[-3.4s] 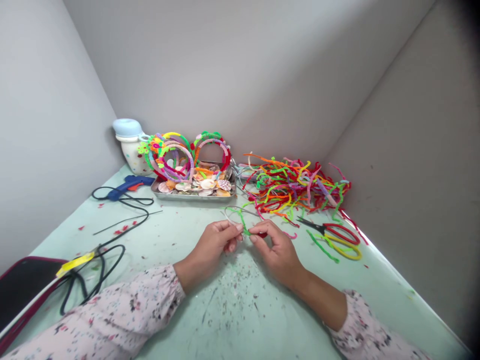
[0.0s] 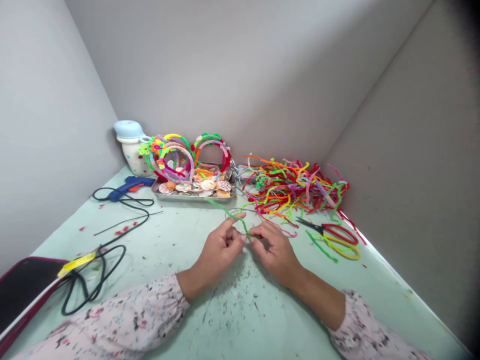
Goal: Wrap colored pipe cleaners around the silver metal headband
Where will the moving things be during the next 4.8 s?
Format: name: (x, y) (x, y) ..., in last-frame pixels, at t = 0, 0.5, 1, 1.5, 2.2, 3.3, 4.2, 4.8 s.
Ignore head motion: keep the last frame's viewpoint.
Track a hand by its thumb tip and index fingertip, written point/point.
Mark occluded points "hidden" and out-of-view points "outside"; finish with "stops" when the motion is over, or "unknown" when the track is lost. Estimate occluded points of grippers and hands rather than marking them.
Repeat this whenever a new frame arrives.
green pipe cleaner: (230, 214) (235, 209) (229, 216) (228, 213) (227, 220) (227, 261) (220, 259) (227, 269)
left hand: (245, 236)/(246, 217) (246, 235)/(247, 233) (248, 236)/(247, 238) (245, 234)/(245, 231) (247, 230)/(246, 230) (246, 231)/(249, 233) (246, 227)/(243, 237) (248, 231)/(245, 239)

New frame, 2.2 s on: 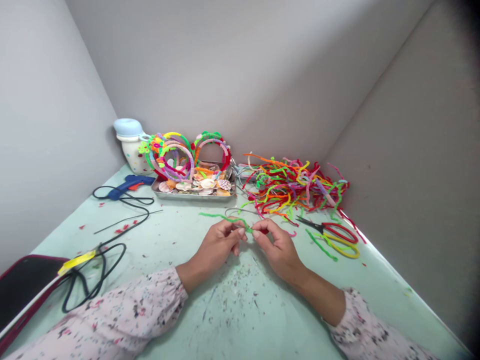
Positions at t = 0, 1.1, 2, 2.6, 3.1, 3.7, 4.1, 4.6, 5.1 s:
green pipe cleaner: (227, 218) (227, 259) (220, 257) (227, 267) (232, 268) (233, 270) stops
left hand: (247, 229)/(246, 228) (246, 229)/(249, 231) (246, 225)/(243, 235) (248, 229)/(245, 237) (250, 231)/(247, 239) (250, 232)/(247, 240) (250, 233)/(247, 241) (250, 236)/(247, 240) (251, 238)/(248, 240)

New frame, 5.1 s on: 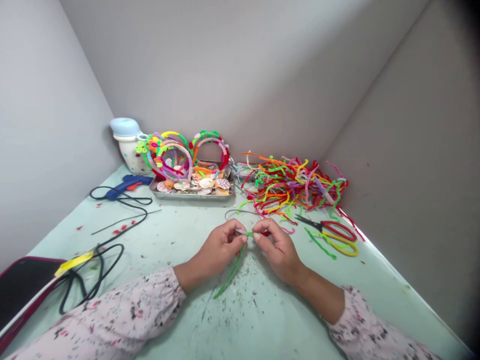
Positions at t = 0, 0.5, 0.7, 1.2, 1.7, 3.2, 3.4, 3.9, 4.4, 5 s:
green pipe cleaner: (235, 269) (235, 269) (235, 270) (233, 274) (232, 275) (250, 237) (246, 242) (252, 235) (252, 235) (242, 220)
left hand: (249, 238)/(246, 239) (248, 237)/(246, 239) (248, 239)/(247, 240) (246, 241)/(247, 241) (247, 242)/(248, 241) (247, 238)/(250, 225) (241, 233)/(240, 215) (249, 240)/(255, 244) stops
right hand: (257, 234)/(255, 232) (258, 235)/(255, 232) (255, 235)/(253, 231) (253, 236)/(253, 243) (254, 236)/(253, 240) (257, 234)/(257, 238) (261, 228)/(259, 233) (259, 234)/(256, 236) (259, 237)/(256, 237) (259, 245)/(256, 241)

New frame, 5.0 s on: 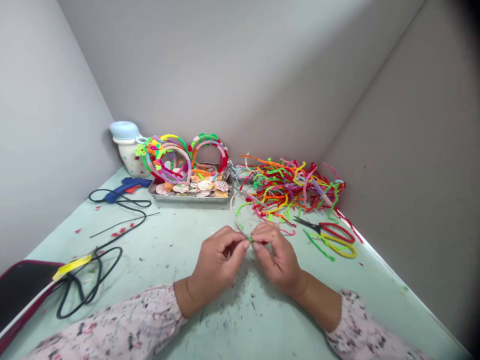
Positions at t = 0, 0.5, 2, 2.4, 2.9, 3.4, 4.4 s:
green pipe cleaner: (240, 222) (238, 221) (244, 221) (244, 221) (250, 212) (253, 209) (252, 208)
left hand: (247, 245)/(250, 248) (243, 234)/(244, 242) (241, 229)/(235, 245) (241, 229)/(236, 243) (241, 228)/(237, 240) (239, 225)/(241, 234) (240, 229)/(238, 241)
right hand: (257, 247)/(253, 243) (251, 240)/(246, 238) (249, 239)/(247, 238) (250, 239)/(248, 238) (250, 239)/(249, 238) (251, 237)/(248, 237) (252, 237)/(247, 234)

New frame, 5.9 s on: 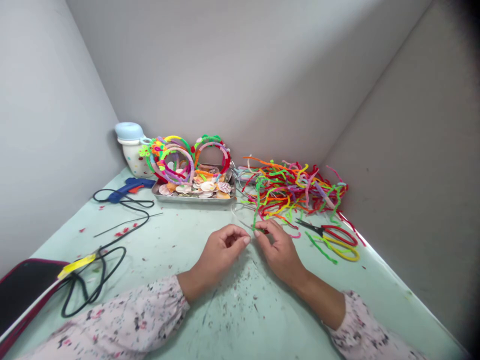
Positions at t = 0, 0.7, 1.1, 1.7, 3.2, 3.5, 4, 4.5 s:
silver metal headband: (244, 220) (242, 221) (242, 220) (242, 220) (250, 225) stops
green pipe cleaner: (257, 207) (244, 207) (236, 205) (234, 209) (238, 240) (234, 255) (243, 259) (238, 266)
left hand: (250, 238)/(250, 240) (245, 237)/(251, 237) (244, 232)/(245, 231) (244, 232)/(245, 232) (243, 235)/(250, 230) (243, 233)/(251, 231) stops

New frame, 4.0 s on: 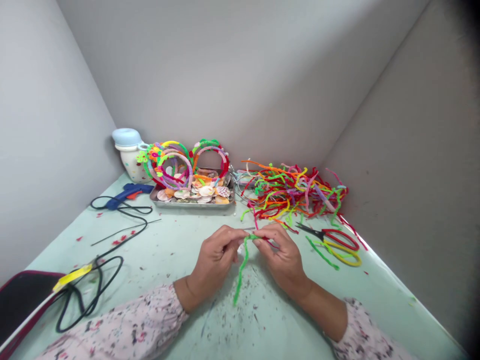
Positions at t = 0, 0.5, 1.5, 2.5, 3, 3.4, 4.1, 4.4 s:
silver metal headband: (248, 231) (251, 231) (246, 226) (242, 223) stops
green pipe cleaner: (242, 267) (237, 274) (232, 269) (250, 275) (251, 276) (251, 276) (250, 274) (248, 270)
left hand: (240, 240)/(250, 237) (239, 239)/(249, 240) (240, 230)/(235, 242) (249, 243)/(242, 250) stops
right hand: (257, 241)/(254, 235) (257, 241)/(254, 235) (262, 237)/(262, 235) (259, 233)/(258, 245) stops

